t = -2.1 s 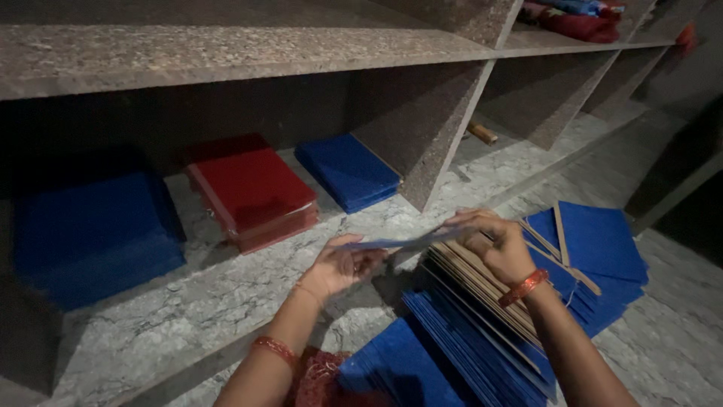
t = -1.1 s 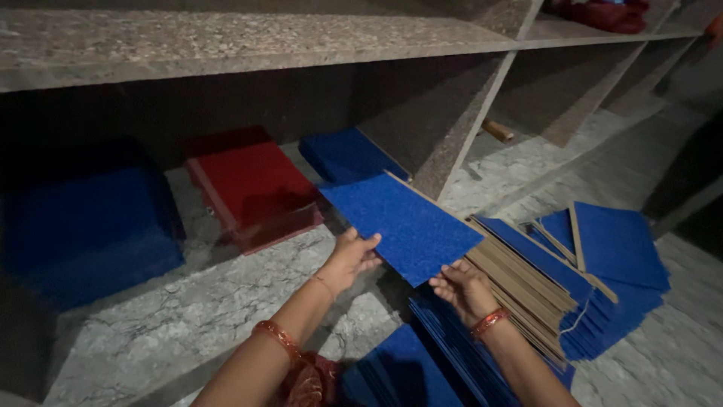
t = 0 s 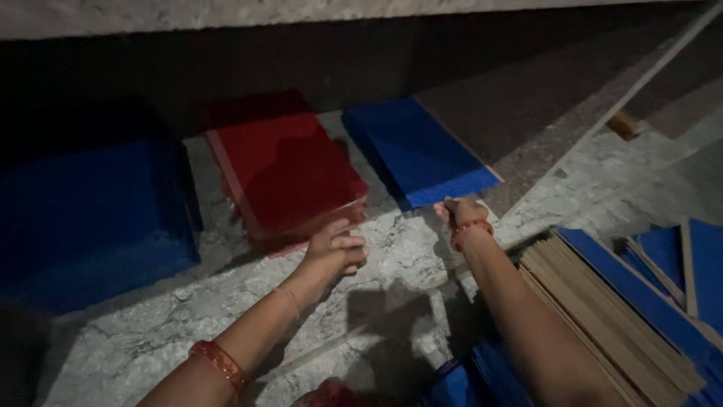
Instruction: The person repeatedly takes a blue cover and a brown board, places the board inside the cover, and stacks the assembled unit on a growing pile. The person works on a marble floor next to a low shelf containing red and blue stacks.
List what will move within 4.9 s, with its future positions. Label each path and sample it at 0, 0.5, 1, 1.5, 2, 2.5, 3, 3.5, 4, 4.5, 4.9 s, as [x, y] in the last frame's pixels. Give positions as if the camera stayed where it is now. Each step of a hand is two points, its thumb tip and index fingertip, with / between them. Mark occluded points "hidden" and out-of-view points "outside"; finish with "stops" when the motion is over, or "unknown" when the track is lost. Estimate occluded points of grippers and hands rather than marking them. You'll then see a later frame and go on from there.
blue cover with brown board: [427, 151] [408, 144] [436, 172] stops
blue cover with red-lined brown board: hidden hidden hidden hidden [568, 399] [572, 403] [500, 344] [463, 337] [473, 313] [461, 236] [462, 222]
left hand: [364, 252]/[347, 223] [355, 261]/[346, 235] [385, 274]/[376, 245] [466, 320]/[463, 295] [499, 404]/[499, 372] [490, 395]/[492, 362] [406, 262]/[450, 294] [366, 290]/[382, 296] [360, 297]/[384, 268] [402, 294]/[401, 256] [424, 285]/[418, 251]
right hand: [447, 199]/[446, 200] [441, 186]/[448, 186] [437, 209]/[432, 211] [543, 300]/[540, 295] [539, 376]/[547, 379] outside/[561, 389] [564, 399]/[549, 377] outside/[543, 385] [543, 350]/[582, 320] [523, 319]/[507, 300] [490, 280]/[487, 272]

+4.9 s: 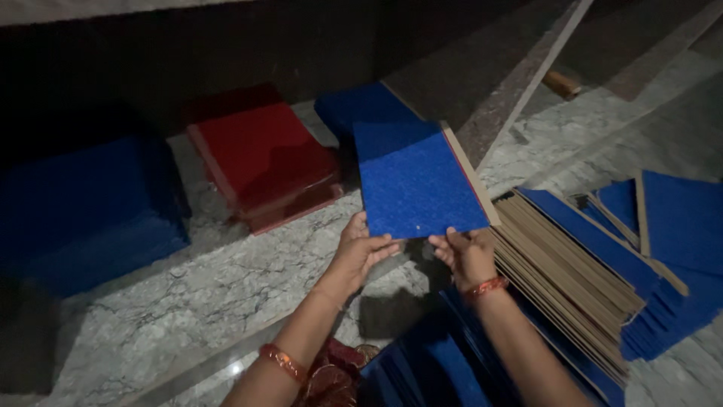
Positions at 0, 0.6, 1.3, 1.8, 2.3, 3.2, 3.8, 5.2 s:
blue cover with red-lined brown board: [420, 181] [387, 127] [372, 111] [380, 122] stops
blue cover with brown board: hidden hidden hidden hidden hidden [503, 306] [505, 335] [524, 216]
left hand: [389, 235]/[383, 208] [368, 235]/[353, 220] [348, 237]/[341, 225] [355, 242]/[351, 230] [448, 290]/[444, 258] [459, 321]/[466, 302] [463, 318]/[465, 297] [471, 143]/[473, 141]
right hand: [449, 229]/[447, 223] [437, 183]/[435, 181] [425, 152]/[425, 157] [413, 167]/[425, 159] [475, 234]/[471, 229] [503, 307]/[508, 312] [499, 336]/[507, 340] [626, 224]/[597, 216]

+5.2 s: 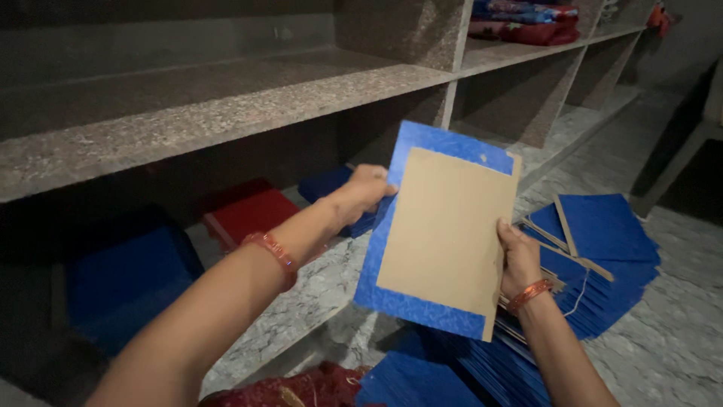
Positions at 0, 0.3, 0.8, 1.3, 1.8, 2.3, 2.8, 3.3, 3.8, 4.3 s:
blue cover with brown board: [441, 230] [413, 216] [371, 185] [379, 209] [368, 203] [349, 195] [349, 190] [341, 183] stops
left hand: [395, 189]/[396, 187] [387, 161]/[386, 164] [308, 149]/[320, 165] [336, 189]/[341, 199] [334, 210]/[335, 210] [324, 221]/[316, 212] [347, 234]/[337, 229] [334, 240]/[335, 245] [337, 239]/[334, 245] [406, 263]/[405, 256]
right hand: [501, 221]/[486, 220] [473, 239]/[472, 228] [422, 246]/[425, 237] [451, 237]/[451, 227] [438, 235]/[416, 239] [390, 232]/[390, 237] [383, 231]/[383, 239] [378, 208]/[380, 213] [378, 216]/[383, 220] [447, 256]/[445, 259]

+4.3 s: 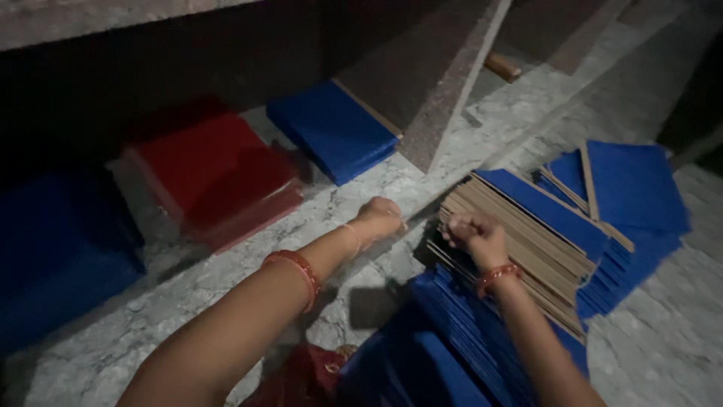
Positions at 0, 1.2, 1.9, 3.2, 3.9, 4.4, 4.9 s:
blue cover with brown board: hidden [468, 286] [450, 261] [334, 170] [341, 163] [341, 152] [335, 127]
left hand: [401, 228]/[400, 217] [395, 292]/[401, 284] [393, 255]/[382, 230] [294, 166]/[295, 167] [348, 189]/[334, 179] [324, 192]/[320, 200] [303, 198]/[296, 204]
right hand: [453, 223]/[450, 226] [480, 284]/[477, 268] [474, 286]/[475, 277] [393, 212]/[397, 210] [370, 196]/[367, 198] [374, 179]/[374, 181] [379, 149]/[377, 151]

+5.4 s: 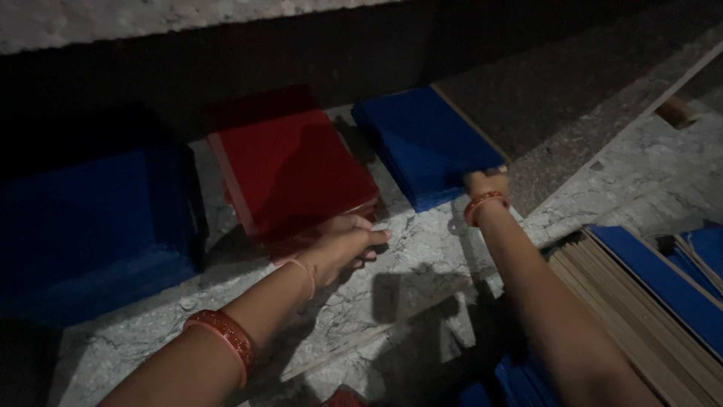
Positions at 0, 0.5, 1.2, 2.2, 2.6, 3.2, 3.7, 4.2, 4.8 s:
blue cover with brown board: hidden hidden outside outside outside outside outside [690, 378] [493, 230]
left hand: [390, 234]/[380, 234] [429, 249]/[416, 253] outside/[525, 367] [507, 401]/[511, 367] [485, 308]/[484, 309] [451, 317]/[477, 332] [518, 361]/[534, 340] [549, 352]/[551, 350] [461, 284]/[461, 270]
right hand: [466, 177]/[477, 174] [473, 234]/[471, 226] outside/[582, 397] [568, 393]/[584, 400] outside outside outside outside [527, 286]/[523, 287]

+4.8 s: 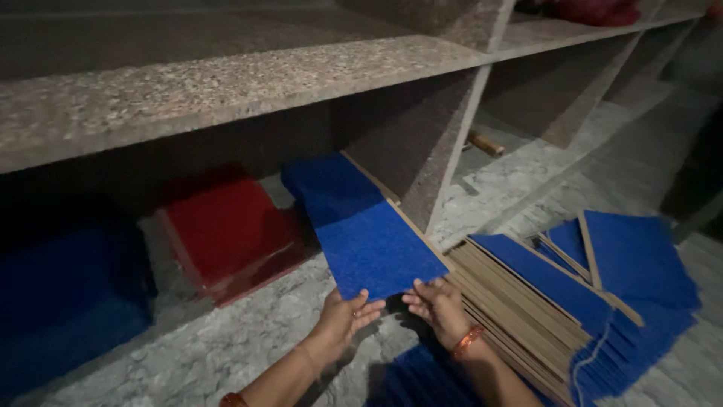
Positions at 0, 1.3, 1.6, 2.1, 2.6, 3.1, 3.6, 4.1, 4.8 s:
blue cover with brown board: [373, 241] [331, 192] [334, 193] [339, 198] stops
blue cover with reddish-edged board: hidden hidden hidden hidden [481, 349] [481, 349] [481, 349] [485, 368] [488, 370]
left hand: [365, 290]/[367, 281] [354, 245]/[335, 231] [356, 251]/[336, 236] [406, 297]/[407, 265] [436, 397]/[445, 349] [435, 399]/[440, 350] [435, 401]/[440, 353] [434, 402]/[442, 354] [448, 349]/[430, 313]
right hand: [418, 282]/[416, 284] [380, 219]/[377, 224] [380, 219]/[384, 225] [414, 265]/[406, 263] [496, 331]/[496, 322] [476, 368]/[478, 340] [472, 368]/[477, 337] [473, 349]/[476, 348] [484, 366]/[490, 364]

